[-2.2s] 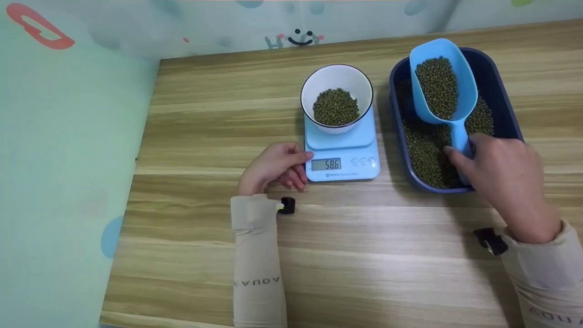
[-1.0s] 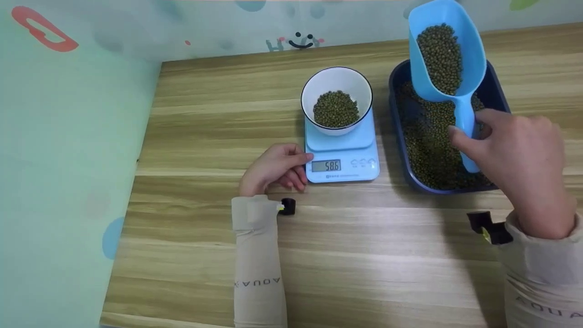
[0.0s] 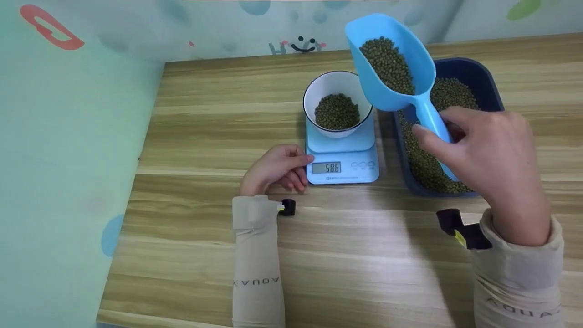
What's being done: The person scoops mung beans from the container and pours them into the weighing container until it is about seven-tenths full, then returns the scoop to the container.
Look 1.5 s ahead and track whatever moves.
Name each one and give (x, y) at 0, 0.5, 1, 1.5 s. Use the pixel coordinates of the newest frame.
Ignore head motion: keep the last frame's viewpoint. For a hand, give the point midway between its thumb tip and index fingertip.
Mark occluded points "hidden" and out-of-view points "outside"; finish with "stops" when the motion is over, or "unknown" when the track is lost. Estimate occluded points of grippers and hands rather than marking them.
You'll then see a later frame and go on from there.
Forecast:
right hand: (429, 128) (436, 127) (430, 118) (425, 112)

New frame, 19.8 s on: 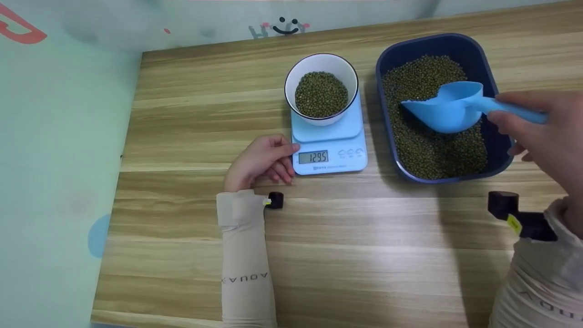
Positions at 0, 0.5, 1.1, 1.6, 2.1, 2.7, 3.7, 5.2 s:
light blue plastic scoop: (460, 107) (460, 105) (459, 104) (457, 105) (455, 106) (454, 106) (438, 103) (419, 96)
right hand: (493, 98) (495, 97) (491, 99) (489, 101) (484, 102) (484, 106) (463, 104) (434, 119)

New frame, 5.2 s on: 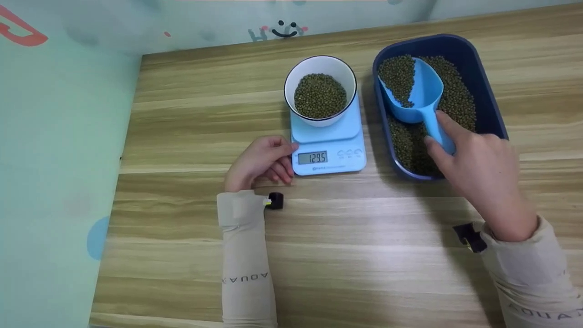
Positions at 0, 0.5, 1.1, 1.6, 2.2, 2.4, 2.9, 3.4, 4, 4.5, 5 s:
light blue plastic scoop: (416, 97) (415, 93) (415, 92) (416, 92) (416, 89) (416, 89) (417, 88) (418, 88) (419, 87) (423, 84) (423, 84)
right hand: (430, 119) (428, 117) (433, 121) (435, 121) (437, 120) (436, 120) (437, 120) (439, 120) (441, 126) stops

